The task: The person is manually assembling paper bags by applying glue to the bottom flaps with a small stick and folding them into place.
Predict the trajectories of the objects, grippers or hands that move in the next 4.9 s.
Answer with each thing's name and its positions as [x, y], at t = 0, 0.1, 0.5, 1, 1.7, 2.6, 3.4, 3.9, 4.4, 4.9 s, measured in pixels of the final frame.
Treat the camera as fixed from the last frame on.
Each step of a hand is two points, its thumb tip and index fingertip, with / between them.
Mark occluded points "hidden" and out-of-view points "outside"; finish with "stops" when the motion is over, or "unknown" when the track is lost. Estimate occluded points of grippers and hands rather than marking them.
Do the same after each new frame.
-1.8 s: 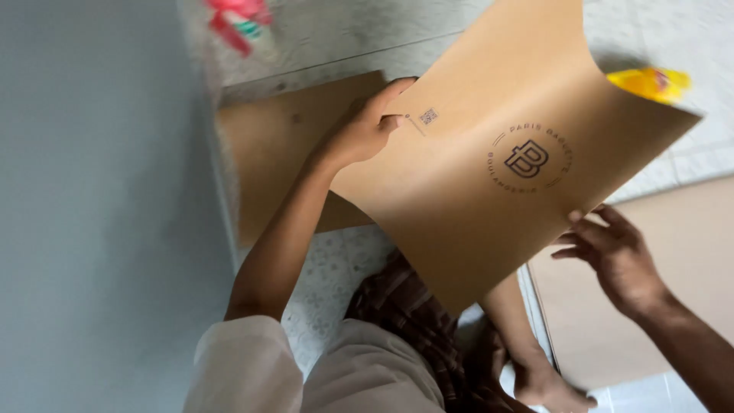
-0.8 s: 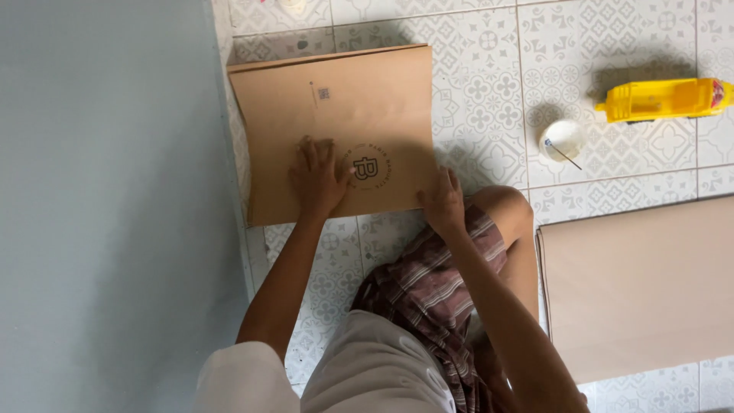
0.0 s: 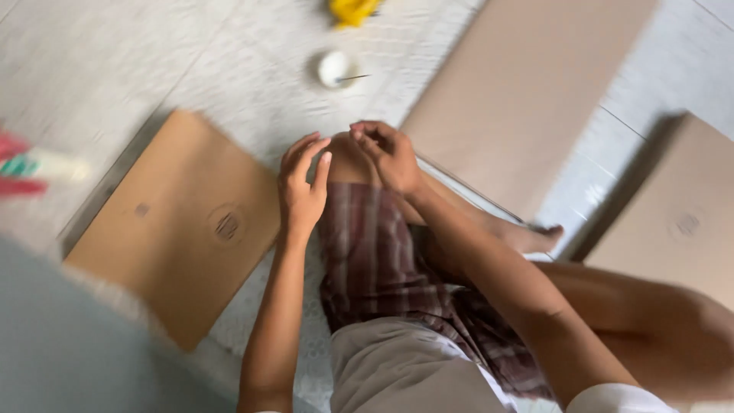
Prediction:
creased brown paper sheet with logo: [539, 86] [539, 86] [539, 86] [539, 86] [568, 118] [552, 168] [491, 207] [496, 210] [498, 212] [510, 190]
left hand: [328, 155]/[330, 140] [401, 140]/[407, 125] [496, 151]/[490, 134] [463, 144]/[451, 134] [483, 133]/[480, 123] [468, 193]/[469, 169] [483, 130]/[476, 111] [490, 129]/[498, 108] [508, 123]/[502, 114] [507, 101]/[502, 88]
right hand: [353, 137]/[351, 128] [434, 120]/[432, 111] [601, 214]/[603, 213] [593, 229]/[592, 230] [593, 223]/[601, 226] [627, 288]/[646, 276] [612, 204]/[628, 206] [626, 206]/[637, 198] [637, 191]/[638, 187] [669, 186]/[677, 180]

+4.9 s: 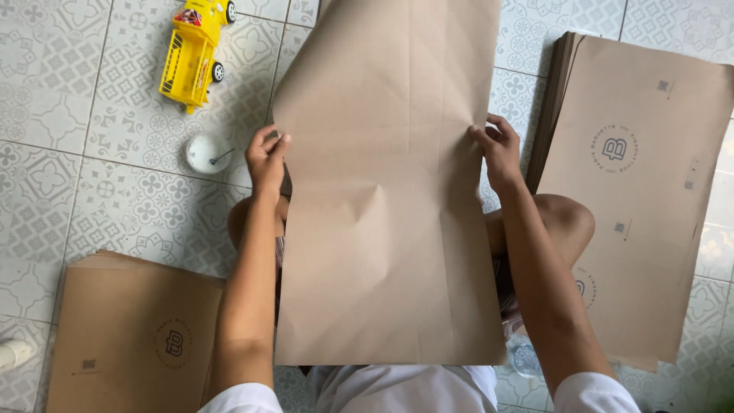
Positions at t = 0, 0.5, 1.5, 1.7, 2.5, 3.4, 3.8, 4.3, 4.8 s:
creased brown paper sheet with logo: [387, 178] [394, 223] [398, 225] [398, 228] [399, 234] [395, 231] [390, 227] [396, 224] [399, 210]
left hand: [286, 137]/[277, 126] [267, 137]/[274, 149] [310, 147]/[308, 132] [306, 151]/[312, 132] [391, 154]/[389, 151] [328, 153]/[324, 152] [302, 149]/[298, 150] [294, 143]/[296, 142] [299, 117]/[296, 116]
right hand: [472, 127]/[477, 116] [512, 139]/[512, 135] [430, 181]/[427, 132] [427, 169]/[422, 151] [405, 161]/[401, 156] [335, 171]/[336, 167] [401, 148]/[397, 146] [491, 142]/[490, 130] [512, 128]/[516, 117]

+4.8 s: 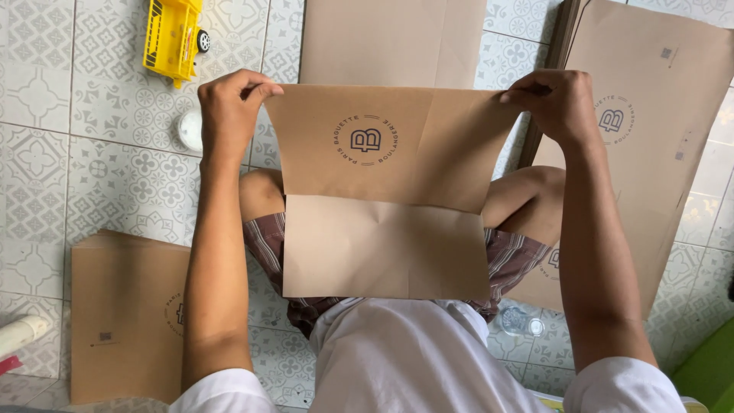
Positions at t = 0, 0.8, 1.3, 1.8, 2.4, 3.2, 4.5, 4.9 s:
creased brown paper sheet with logo: [387, 186] [384, 159] [377, 116] [383, 120] [386, 90] [380, 74] stops
left hand: [275, 87]/[272, 87] [290, 39]/[286, 39] [282, 151]/[297, 130] [279, 168]/[298, 162] [284, 130]/[289, 141] [306, 135]/[301, 144] [315, 140]/[299, 129] [313, 139]/[297, 130]
right hand: [507, 98]/[512, 87] [497, 53]/[495, 52] [488, 140]/[469, 122] [471, 181]/[454, 176] [468, 166]/[472, 157] [471, 113]/[474, 118] [359, 138]/[363, 149] [400, 124]/[404, 135]

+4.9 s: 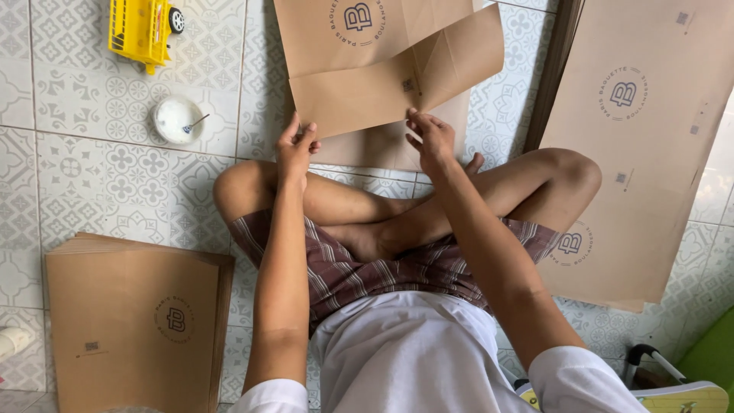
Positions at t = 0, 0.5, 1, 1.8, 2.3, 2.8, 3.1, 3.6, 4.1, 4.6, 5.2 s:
small white glue cup: [179, 119] [179, 119] [179, 119] [179, 119] [179, 119] [179, 119] [179, 134] [197, 143] [241, 152] [262, 155] [193, 171]
thin glue applicator stick: [197, 122] [197, 122] [197, 122] [197, 122] [197, 122] [197, 122] [197, 122] [213, 135] [264, 151] [290, 155] [359, 151]
left hand: [314, 126]/[296, 115] [312, 126]/[294, 116] [305, 123]/[288, 113] [275, 112]/[297, 113] [348, 153]/[345, 139] [186, 153]/[186, 147] [167, 152]/[172, 160] [167, 151]/[173, 155] [211, 167]/[214, 174] [231, 169]/[232, 177] [181, 187]/[185, 194]
right hand: [410, 109]/[414, 120] [465, 91]/[465, 99] [506, 94]/[506, 100] [506, 85]/[493, 100] [435, 145]/[438, 122] [339, 132]/[338, 124] [210, 152]/[187, 124] [214, 140]/[211, 139] [275, 163]/[268, 163] [304, 179]/[303, 180] [362, 172]/[360, 176]

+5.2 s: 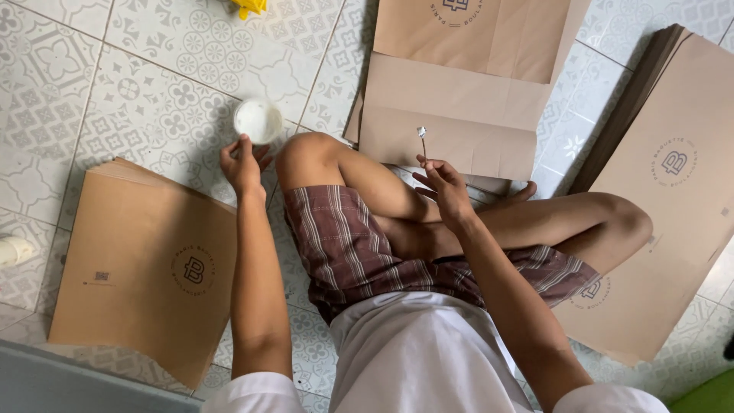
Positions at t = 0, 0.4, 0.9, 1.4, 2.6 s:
creased brown paper sheet with logo: [462, 63] [462, 63] [446, 85] [447, 85] [451, 76]
thin glue applicator stick: [423, 145] [443, 123] [506, 148] [506, 111] [431, 133]
left hand: [244, 133]/[241, 141] [244, 133]/[238, 140] [380, 115]/[384, 94] [402, 153]/[406, 107] [404, 139]/[402, 123]
right hand: [429, 164]/[424, 168] [444, 142]/[440, 144] [516, 159]/[512, 162] [530, 117]/[533, 115] [462, 137]/[454, 135]

